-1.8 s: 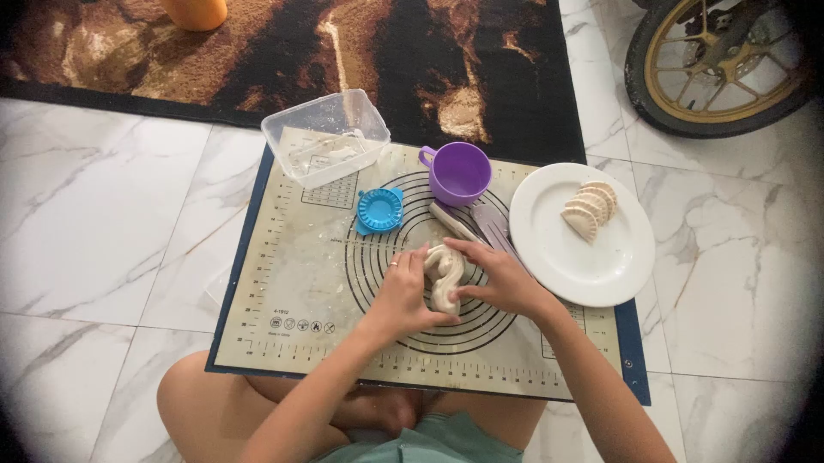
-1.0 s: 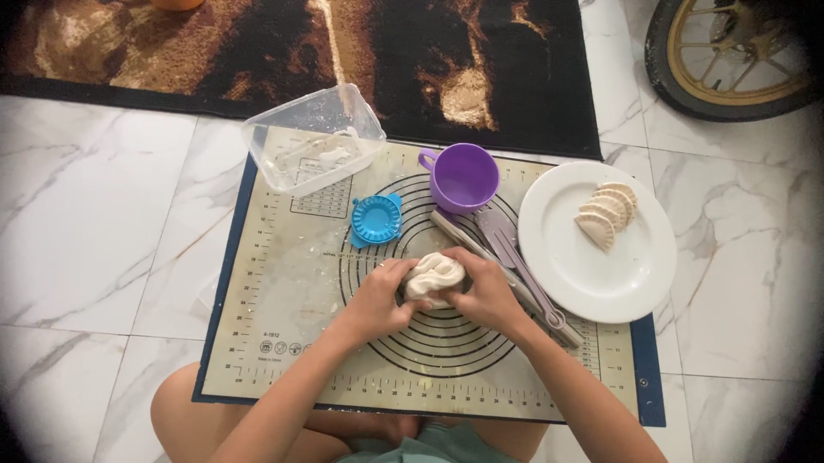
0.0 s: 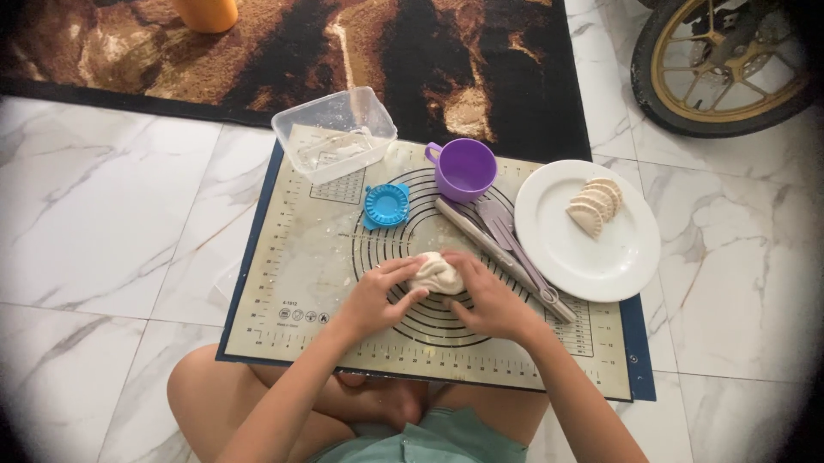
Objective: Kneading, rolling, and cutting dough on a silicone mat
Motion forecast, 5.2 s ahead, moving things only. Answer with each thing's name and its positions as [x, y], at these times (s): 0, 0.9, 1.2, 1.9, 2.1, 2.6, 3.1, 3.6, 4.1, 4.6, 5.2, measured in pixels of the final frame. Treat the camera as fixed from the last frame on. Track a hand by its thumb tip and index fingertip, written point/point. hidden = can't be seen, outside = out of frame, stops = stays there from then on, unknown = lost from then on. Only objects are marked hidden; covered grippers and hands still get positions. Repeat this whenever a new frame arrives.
lump of white dough: [435, 275] [437, 297] [436, 291] [436, 289] [442, 294] [435, 266] [432, 286] [436, 284] [434, 276] [432, 273] [426, 290]
left hand: [428, 291]/[425, 273] [442, 266]/[431, 281] [440, 253]/[434, 276] [438, 243]/[433, 280] [446, 247]/[434, 283] [447, 260]/[432, 256] [448, 258]/[431, 273] [446, 247]/[424, 269] [443, 231]/[423, 265] [434, 225]/[427, 263] [401, 265]/[390, 239]
right hand: [449, 300]/[440, 267] [445, 258]/[440, 283] [441, 253]/[436, 275] [432, 251]/[440, 276] [435, 251]/[439, 280] [449, 275]/[442, 262] [433, 259]/[425, 254] [437, 251]/[434, 268] [435, 243]/[441, 270] [436, 237]/[441, 266] [436, 289]/[445, 287]

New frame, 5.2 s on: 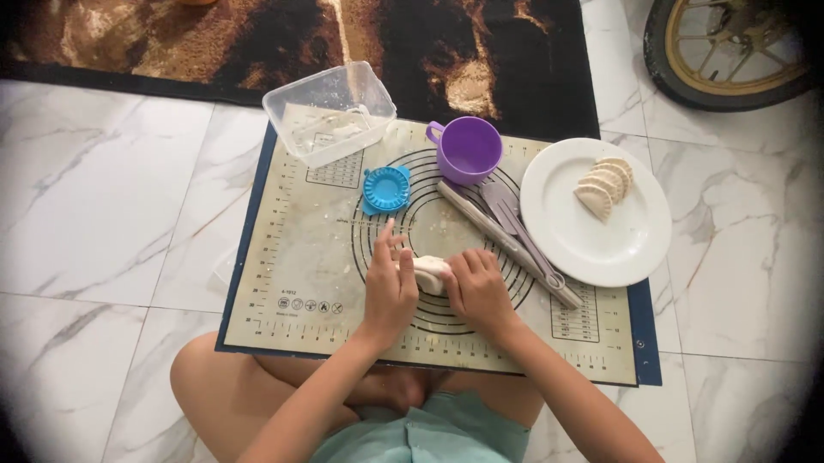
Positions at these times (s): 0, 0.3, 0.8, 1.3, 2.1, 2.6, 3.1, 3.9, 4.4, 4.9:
lump of white dough: [429, 274] [445, 283] [436, 280] [440, 274] [413, 230] [451, 250] [455, 272] [459, 280] [450, 271] [446, 268]
left hand: [402, 249]/[391, 222] [436, 259]/[430, 270] [460, 269]/[428, 268] [453, 244]/[429, 266] [487, 234]/[444, 229] [518, 265]/[487, 252] [448, 244]/[456, 219] [443, 250]/[449, 209] [428, 239]/[437, 205] [407, 240]/[417, 206]
right hand: [439, 273]/[448, 270] [433, 306]/[451, 257] [438, 303]/[436, 265] [447, 285]/[433, 259] [450, 301]/[480, 238] [514, 248]/[501, 230] [462, 238]/[439, 239] [460, 251]/[449, 263] [453, 229]/[455, 254] [413, 304]/[443, 234]

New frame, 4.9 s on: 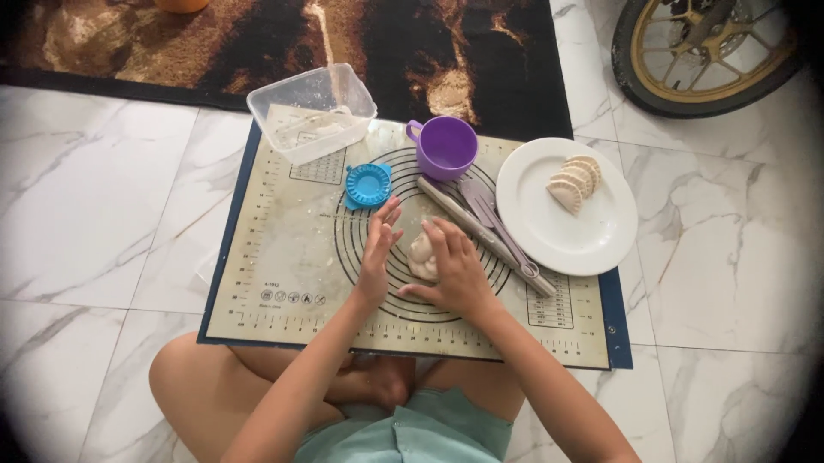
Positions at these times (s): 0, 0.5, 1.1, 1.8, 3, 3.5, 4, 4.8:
lump of white dough: [425, 255] [420, 238] [421, 239] [427, 255] [422, 239] [422, 243] [436, 258] [424, 240]
left hand: [386, 226]/[396, 196] [388, 239]/[405, 210] [375, 238]/[388, 216] [429, 227]/[424, 240] [419, 194]/[419, 227] [416, 199]/[417, 236] [440, 221]/[445, 228] [418, 206]/[415, 205]
right hand: [394, 290]/[421, 223] [403, 231]/[418, 227] [395, 212]/[427, 232] [431, 232]/[416, 233] [424, 200]/[430, 233] [423, 207]/[433, 236] [421, 281]/[446, 247] [437, 259]/[424, 226]

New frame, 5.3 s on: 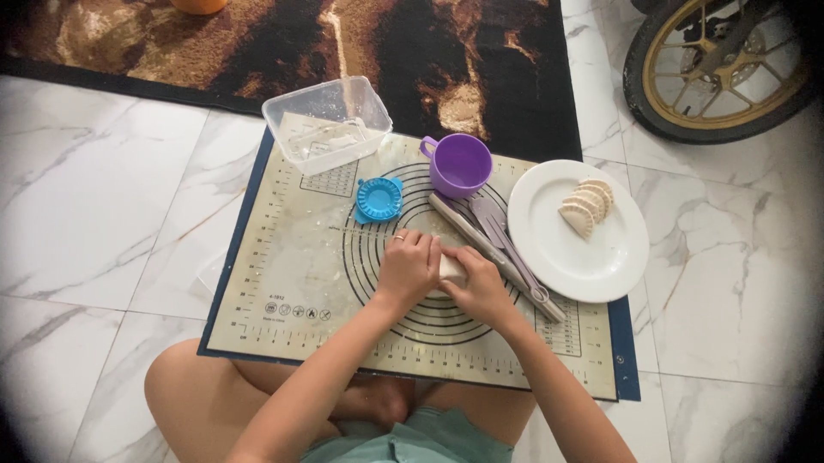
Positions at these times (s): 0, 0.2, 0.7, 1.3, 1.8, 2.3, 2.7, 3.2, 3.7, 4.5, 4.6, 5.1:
lump of white dough: [443, 269] [445, 268] [442, 270] [438, 269] [427, 268] [429, 271] [426, 269] [428, 275] [448, 260] [426, 280] stops
left hand: [441, 241]/[432, 250] [441, 236]/[430, 248] [433, 230]/[425, 249] [434, 226]/[424, 249] [420, 252]/[427, 245] [420, 264]/[417, 256] [413, 261]/[415, 258] [403, 271]/[398, 260] [434, 267]/[427, 272] [440, 294]/[428, 271] [439, 307]/[429, 266] [392, 226]/[395, 219]
right hand: [435, 281]/[437, 251] [435, 280]/[439, 252] [437, 275]/[437, 251] [436, 268]/[435, 253] [435, 282]/[441, 248] [431, 277]/[441, 248] [430, 270]/[437, 261] [453, 296]/[462, 277] [455, 258]/[460, 230] [426, 250]/[429, 244] [423, 247]/[429, 243] [409, 244]/[422, 258]

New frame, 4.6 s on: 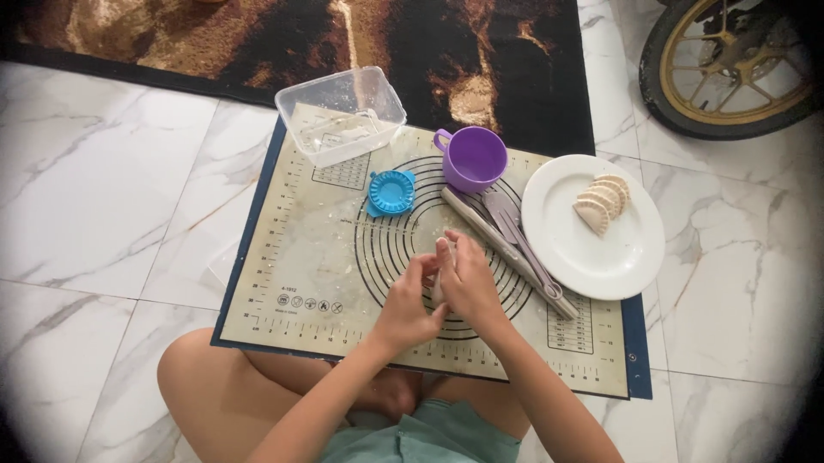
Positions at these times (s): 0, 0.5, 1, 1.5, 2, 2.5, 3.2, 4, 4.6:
lump of white dough: [442, 277] [443, 276] [444, 270] [448, 263] [459, 274] [459, 261] [454, 259] [446, 281] [452, 292]
left hand: [452, 302]/[443, 261] [406, 219]/[408, 212] [433, 233]/[432, 227] [438, 243]/[433, 225] [460, 261]/[456, 254] [453, 227]/[458, 255] [458, 216]/[449, 253] [421, 253]/[435, 229] [446, 253]/[454, 257]
right hand: [437, 241]/[442, 237] [422, 238]/[435, 252] [432, 226]/[442, 255] [451, 209]/[442, 243] [497, 227]/[464, 234] [471, 231]/[446, 248] [468, 223]/[458, 261] [466, 257]/[459, 268] [442, 266]/[452, 280]

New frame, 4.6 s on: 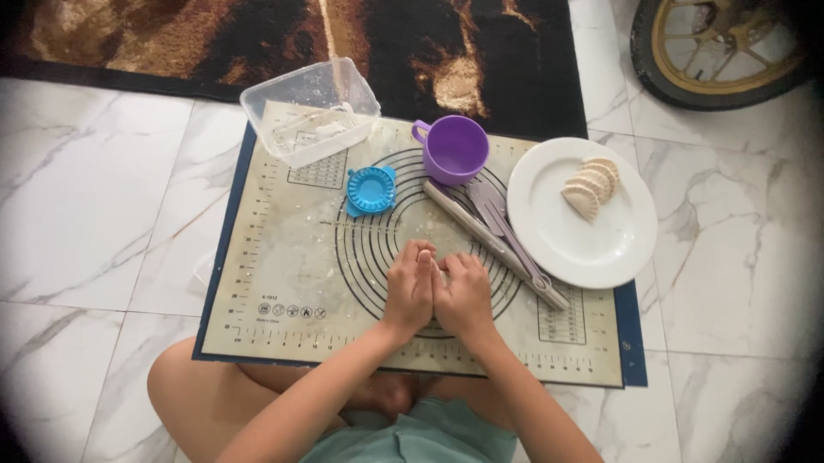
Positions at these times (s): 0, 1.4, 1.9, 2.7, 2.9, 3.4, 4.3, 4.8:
lump of white dough: [436, 289] [437, 283] [438, 308] [434, 261] [436, 275] [428, 280] [447, 261] [441, 263]
left hand: [427, 251]/[437, 254] [437, 226]/[433, 239] [417, 280]/[424, 279] [430, 230]/[417, 234] [434, 238]/[422, 249] [445, 243]/[432, 256] [458, 243]/[454, 231] [426, 238]/[430, 239]
right hand: [426, 263]/[438, 275] [438, 239]/[444, 263] [441, 331]/[450, 299] [429, 282]/[427, 250] [444, 250]/[427, 238] [445, 242]/[418, 255] [467, 215]/[423, 240] [452, 229]/[431, 254]

